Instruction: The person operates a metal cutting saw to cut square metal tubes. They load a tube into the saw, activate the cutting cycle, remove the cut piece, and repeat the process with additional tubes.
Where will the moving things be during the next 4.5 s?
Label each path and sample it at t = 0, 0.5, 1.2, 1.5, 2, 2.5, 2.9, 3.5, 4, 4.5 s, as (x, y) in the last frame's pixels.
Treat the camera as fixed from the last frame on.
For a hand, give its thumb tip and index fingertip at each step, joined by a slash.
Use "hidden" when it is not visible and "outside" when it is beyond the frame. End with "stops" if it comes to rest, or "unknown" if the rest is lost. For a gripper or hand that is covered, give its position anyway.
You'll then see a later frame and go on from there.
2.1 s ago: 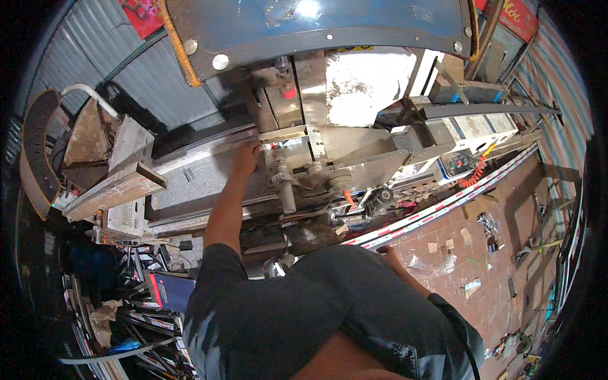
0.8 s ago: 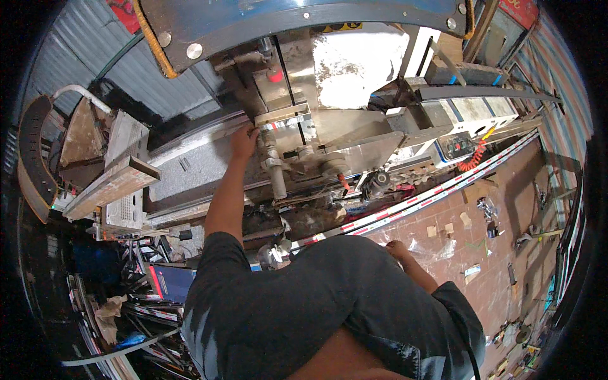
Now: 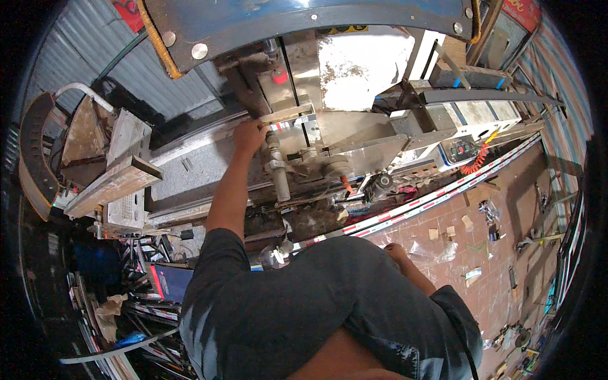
left hand: (269, 129)/(261, 126) (265, 128)/(260, 122) (246, 164)/(239, 156) (249, 230)/(242, 225) (255, 326)/(248, 323) (299, 335)/(296, 337) (283, 328)/(281, 330) (294, 321)/(292, 324) stops
right hand: (379, 250)/(384, 250) (378, 250)/(383, 248) (374, 235)/(377, 231) (355, 167)/(358, 164) (320, 130)/(325, 125) (313, 117)/(322, 113) (307, 116)/(320, 111) (324, 106)/(327, 112) (307, 113)/(316, 116) (311, 111)/(318, 114)

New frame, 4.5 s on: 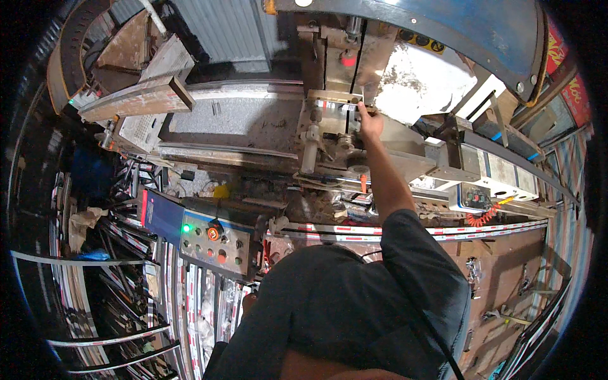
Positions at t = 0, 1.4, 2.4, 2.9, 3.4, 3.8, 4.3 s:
left hand: (264, 292)/(258, 297) (202, 252)/(202, 255) (189, 242)/(184, 242) (184, 235)/(182, 239) (187, 242)/(180, 243) (193, 269)/(185, 265) (224, 309)/(219, 307)
right hand: (360, 104)/(365, 110) (371, 173)/(376, 170) (346, 245)/(353, 240) (352, 251)/(359, 247) (349, 233)/(354, 227) (370, 120)/(375, 122) (360, 112)/(362, 110)

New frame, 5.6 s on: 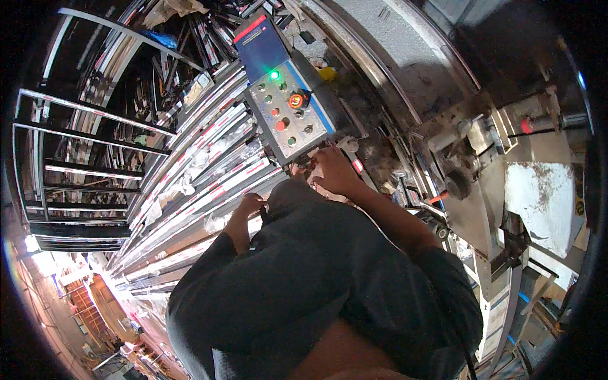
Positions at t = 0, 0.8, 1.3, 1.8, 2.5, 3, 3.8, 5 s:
left hand: (269, 204)/(264, 201) (238, 134)/(237, 135) (255, 124)/(256, 123) (247, 122)/(250, 121) (249, 134)/(251, 129) (247, 129)/(252, 128) (247, 131)/(250, 130) (244, 135)/(251, 132)
right hand: (316, 174)/(319, 156) (309, 164)/(306, 152) (303, 160)/(306, 151) (302, 159)/(306, 151) (302, 159)/(308, 154) (303, 157)/(309, 153) (304, 158)/(309, 153) (299, 164)/(301, 156)

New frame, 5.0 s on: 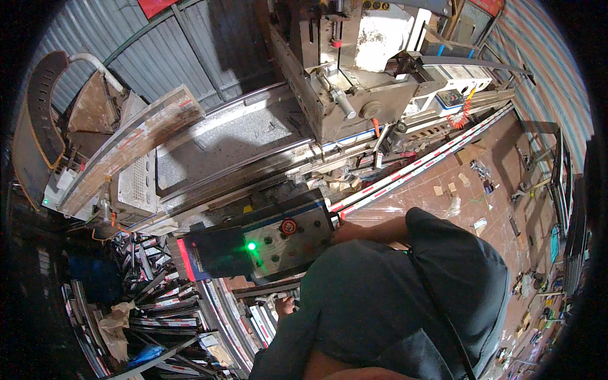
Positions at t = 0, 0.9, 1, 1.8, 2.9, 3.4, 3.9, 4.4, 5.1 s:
left hand: (295, 302)/(293, 295) (318, 263)/(309, 262) (317, 260)/(306, 260) (255, 266)/(252, 274) (252, 264)/(253, 270) (253, 262)/(253, 268) (353, 230)/(350, 235) (362, 207)/(356, 212) (372, 236)/(365, 243)
right hand: (338, 246)/(330, 245) (367, 242)/(365, 238) (370, 241)/(368, 237) (407, 217)/(407, 212) (390, 221)/(389, 215) (388, 210)/(386, 206) (418, 177)/(418, 175) (411, 160)/(409, 160) (401, 102)/(405, 96)

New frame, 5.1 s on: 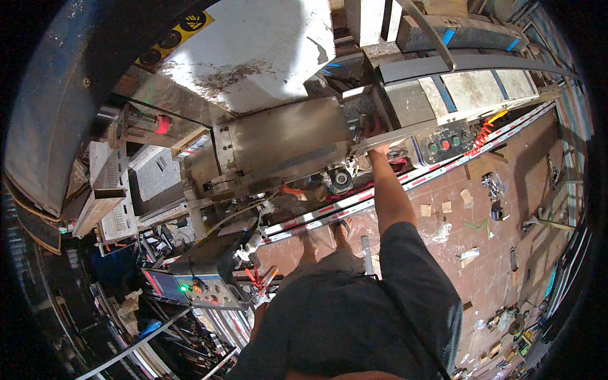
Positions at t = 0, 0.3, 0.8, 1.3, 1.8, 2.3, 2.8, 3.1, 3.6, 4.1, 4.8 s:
short rectangular metal tube piece: (193, 142) (193, 142) (193, 142) (193, 142) (193, 142) (193, 142) (193, 142) (193, 142) (185, 143) (192, 165) (206, 206)
small L-shaped metal bracket: hidden hidden (377, 193) (282, 208) (245, 232) (245, 234) (248, 238) (246, 246) (231, 268) hidden hidden
left hand: (273, 303)/(271, 302) (272, 300)/(269, 299) (279, 271)/(276, 267) (279, 227)/(278, 207) (246, 245)/(230, 227) (247, 252)/(229, 230) (243, 239)/(252, 231) (251, 249)/(261, 242) (239, 271)/(239, 266) (229, 281)/(224, 273) (227, 269)/(220, 250)
right hand: (366, 123)/(376, 111) (367, 127)/(374, 123) (375, 193)/(377, 194) (289, 212)/(292, 203) (262, 243)/(252, 216) (265, 239)/(251, 221) (252, 252)/(238, 233) (246, 259)/(247, 242) (183, 169)/(186, 164) (190, 150)/(194, 146) (206, 234)/(201, 224)

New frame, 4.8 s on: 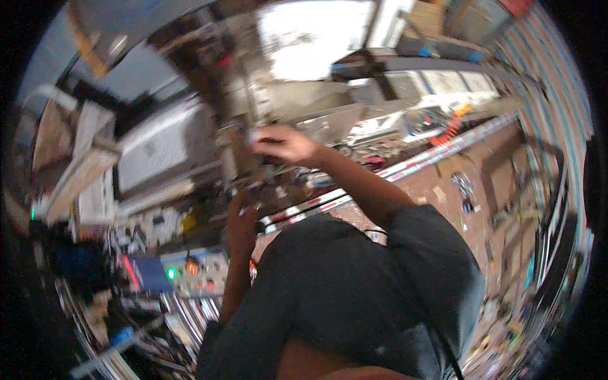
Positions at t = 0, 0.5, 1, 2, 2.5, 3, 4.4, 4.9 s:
short rectangular metal tube piece: (247, 139) (300, 138) (304, 154) (267, 127) (227, 99) (232, 91) (220, 94) (220, 94)
left hand: (259, 207)/(249, 190) (305, 175)/(298, 158) (293, 194)/(283, 185) (259, 173)/(254, 166) (208, 111)/(206, 108) (217, 95)/(216, 100) (183, 140)/(185, 143) (236, 216)/(238, 217)
right hand: (255, 153)/(248, 146) (301, 168)/(299, 156) (315, 182)/(304, 161) (264, 150)/(258, 149) (250, 166)/(248, 157) (302, 192)/(302, 190) (273, 191)/(273, 192) (218, 165)/(221, 167)

